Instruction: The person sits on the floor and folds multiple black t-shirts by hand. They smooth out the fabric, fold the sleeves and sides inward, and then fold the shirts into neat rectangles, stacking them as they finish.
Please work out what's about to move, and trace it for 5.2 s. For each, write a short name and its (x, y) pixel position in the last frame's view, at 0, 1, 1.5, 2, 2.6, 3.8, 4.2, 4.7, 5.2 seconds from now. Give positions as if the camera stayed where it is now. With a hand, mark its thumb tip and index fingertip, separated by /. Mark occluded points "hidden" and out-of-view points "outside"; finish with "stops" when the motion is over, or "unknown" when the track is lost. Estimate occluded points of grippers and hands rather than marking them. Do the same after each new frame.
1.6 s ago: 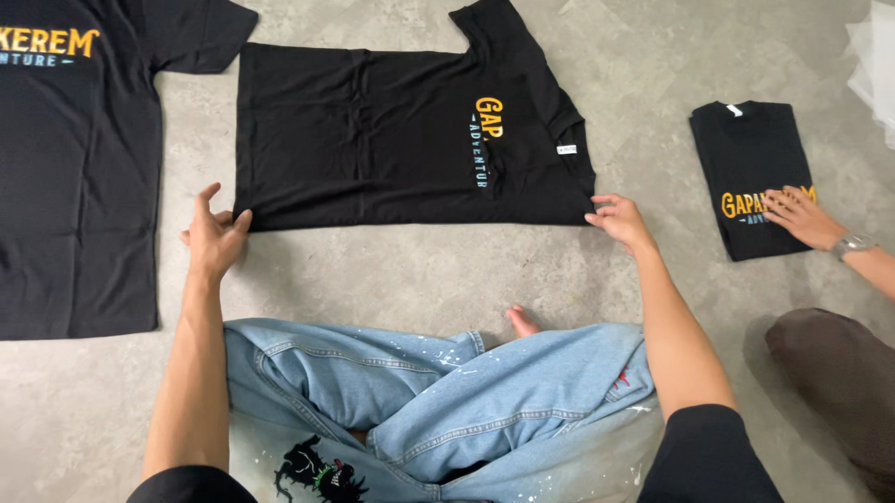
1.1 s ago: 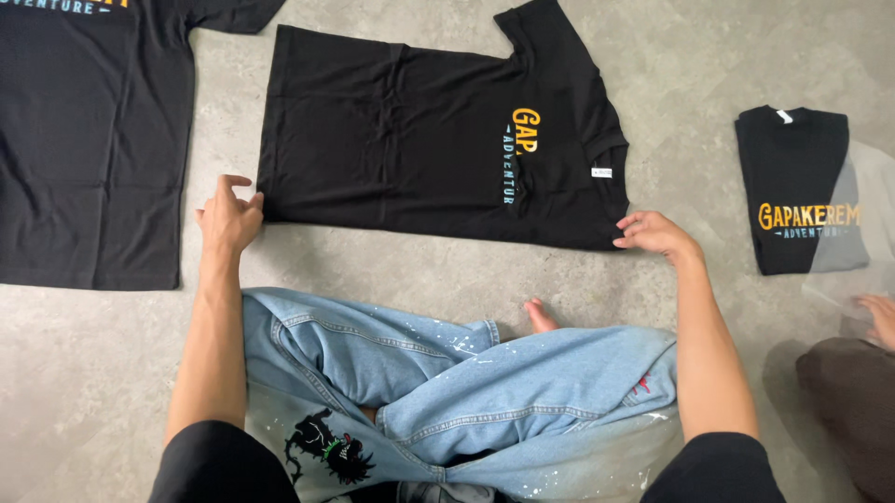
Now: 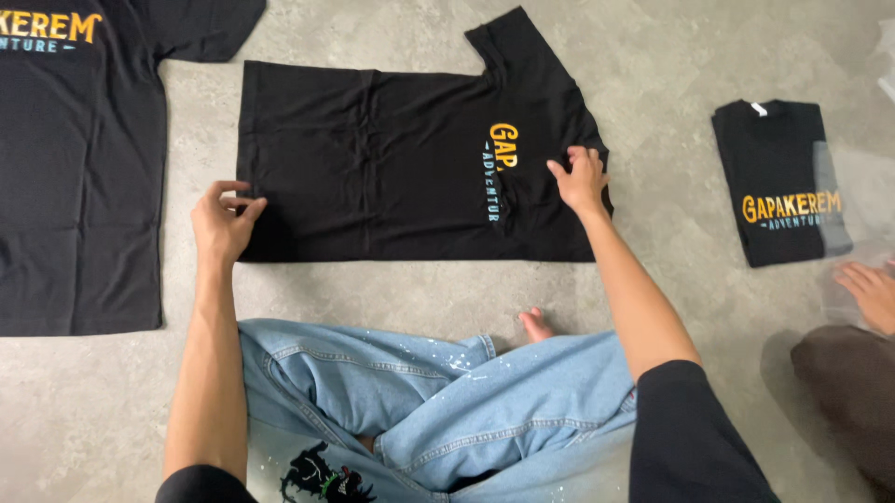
black printed t-shirt: (424, 165) (426, 165) (417, 174) (417, 174) (417, 174) (419, 178) (419, 194) stops
left hand: (261, 205)/(244, 189) (255, 235)/(227, 208) (303, 233)/(291, 197) (400, 210)/(388, 168) (291, 111)/(265, 78) (270, 89)/(270, 83) (264, 141)/(268, 132) (263, 150)/(266, 140) (256, 152)/(263, 142)
right hand: (550, 164)/(568, 152) (599, 251)/(611, 243) (546, 212)/(561, 186) (467, 198)/(468, 162) (437, 142)/(448, 105) (543, 77)/(550, 66) (552, 137)/(556, 112) (566, 172)/(565, 146) (545, 201)/(548, 196)

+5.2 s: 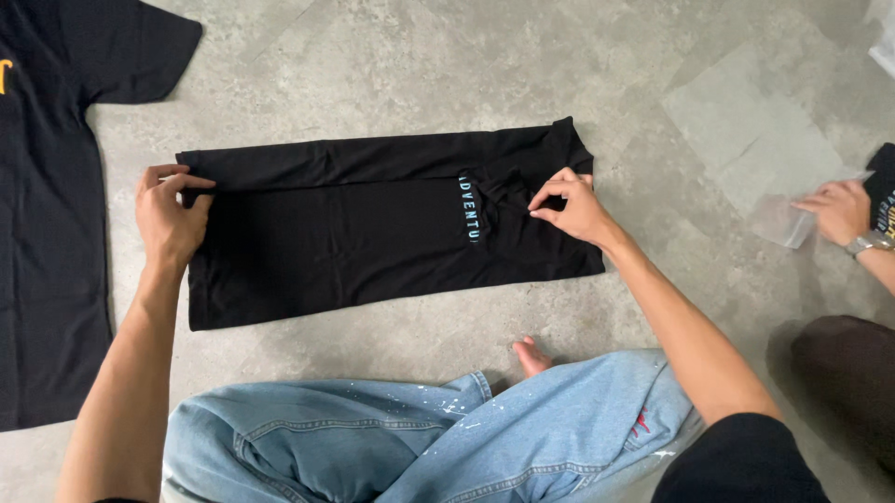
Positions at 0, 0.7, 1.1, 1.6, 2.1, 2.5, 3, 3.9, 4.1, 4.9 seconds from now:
left hand: (205, 194)/(210, 183) (220, 209)/(214, 183) (189, 169)/(185, 166) (211, 161)/(199, 153) (487, 223)/(474, 229) (440, 221)/(430, 213) (255, 279)/(244, 271) (506, 253)/(508, 204) (512, 216)/(514, 205) (531, 112)/(526, 122)
right hand: (531, 216)/(533, 211) (491, 194)/(505, 187) (575, 112)/(582, 125) (595, 127)/(591, 151) (548, 224)/(553, 226) (579, 207)/(578, 207) (554, 208)/(556, 207) (539, 171)/(547, 162) (553, 174)/(552, 165) (518, 166)/(523, 167)

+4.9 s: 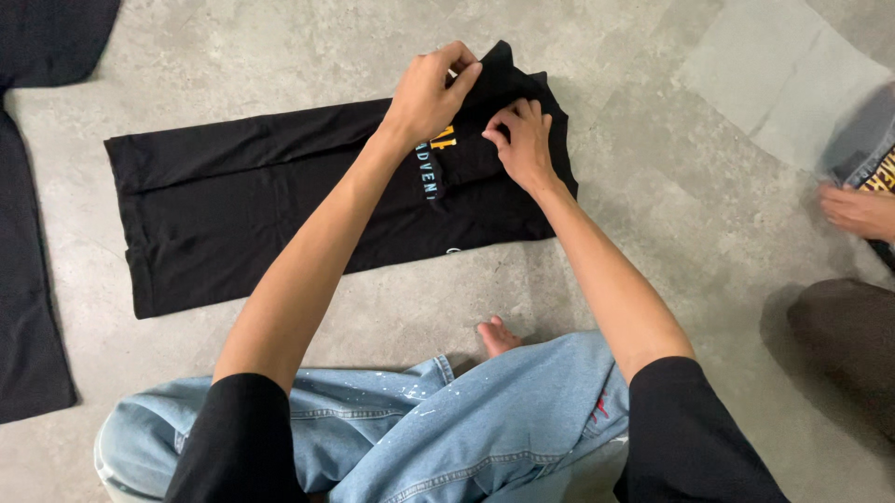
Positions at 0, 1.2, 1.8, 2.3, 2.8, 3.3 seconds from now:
left hand: (478, 66)/(475, 79) (459, 199)/(462, 184) (440, 180)/(420, 161) (439, 196)/(422, 157) (322, 145)/(300, 109) (176, 190)/(172, 168)
right hand: (483, 130)/(489, 131) (518, 170)/(530, 167) (514, 201)/(532, 175) (518, 213)/(538, 182) (472, 129)/(489, 91) (414, 175)/(410, 150)

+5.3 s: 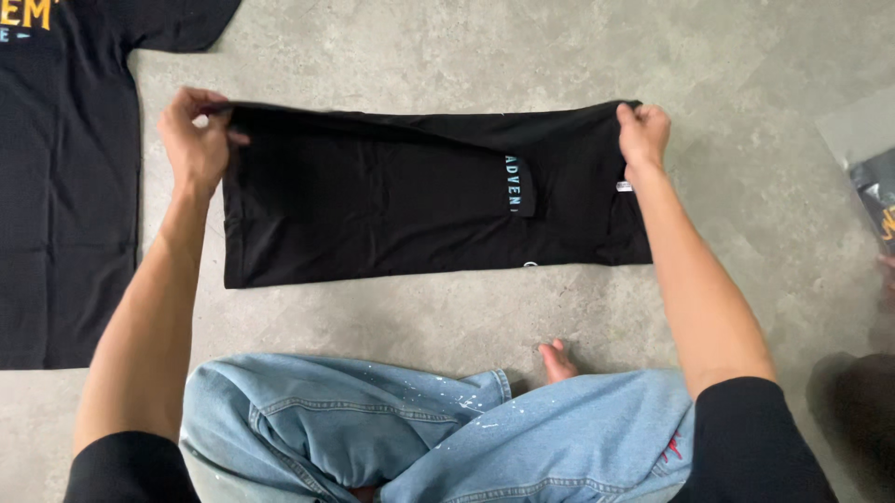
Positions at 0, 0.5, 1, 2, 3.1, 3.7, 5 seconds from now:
black printed t-shirt: (436, 193) (597, 1) (429, 37) (435, 165) (433, 138) (435, 157) (436, 176)
left hand: (227, 108)/(223, 100) outside (251, 148)/(253, 135) (234, 278)/(243, 267) (232, 231)/(204, 209) (229, 233)/(205, 208) (238, 227)/(221, 207)
right hand: (622, 105)/(630, 112) outside (577, 171)/(612, 162) (640, 302)/(630, 305) (634, 219)/(648, 198) (629, 250)/(632, 224) (629, 268)/(632, 267)

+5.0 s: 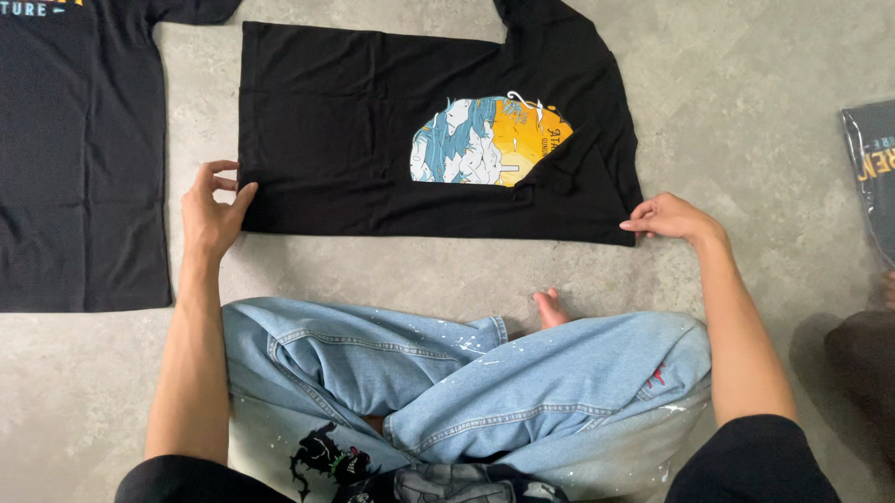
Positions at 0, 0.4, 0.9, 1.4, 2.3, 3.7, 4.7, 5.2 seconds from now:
black printed t-shirt: (436, 136) (436, 133) (437, 134) (432, 136) (428, 140) (429, 158) stops
left hand: (250, 189)/(234, 169) (433, 175)/(434, 152) (534, 155)/(530, 154) (377, 99)/(371, 61) (279, 67)/(274, 59) (248, 111)/(260, 95) (276, 103)/(269, 86) (302, 110)/(298, 81)
right hand: (623, 228)/(627, 228) (613, 170)/(608, 147) (593, 122)/(593, 124) (607, 75)/(605, 71) (579, 55)/(588, 56) (573, 162)/(566, 151) (679, 106)/(670, 117) (620, 96)/(625, 116)

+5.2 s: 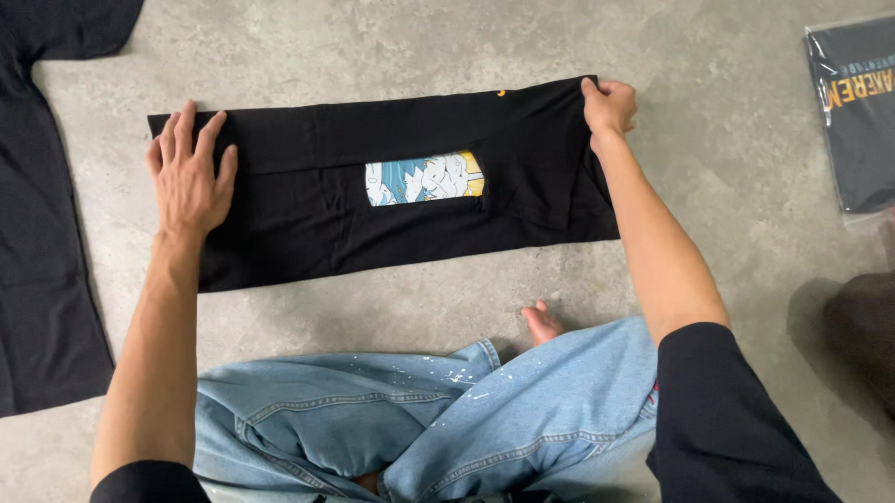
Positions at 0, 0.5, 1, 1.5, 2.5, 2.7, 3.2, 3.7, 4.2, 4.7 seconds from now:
black printed t-shirt: (387, 184) (391, 181) (386, 182) (386, 182) (386, 182) (386, 182) (386, 182) (364, 175) (341, 196) (460, 172)
left hand: (232, 148)/(221, 114) (182, 98)/(176, 109) (253, 125)/(253, 113) (506, 216)/(509, 165) (298, 172)/(262, 124) (297, 158)/(270, 114) (175, 213)/(120, 215) (165, 242)/(150, 256) (171, 251)/(145, 265) (519, 234)/(513, 219)
right hand: (586, 81)/(593, 103) (599, 82)/(599, 88) (591, 94)/(591, 87) (532, 202)/(537, 155) (485, 166)/(489, 123) (473, 133)/(486, 93) (401, 98)/(407, 77) (163, 142)/(160, 123) (180, 133)/(170, 131) (497, 72)/(496, 63)

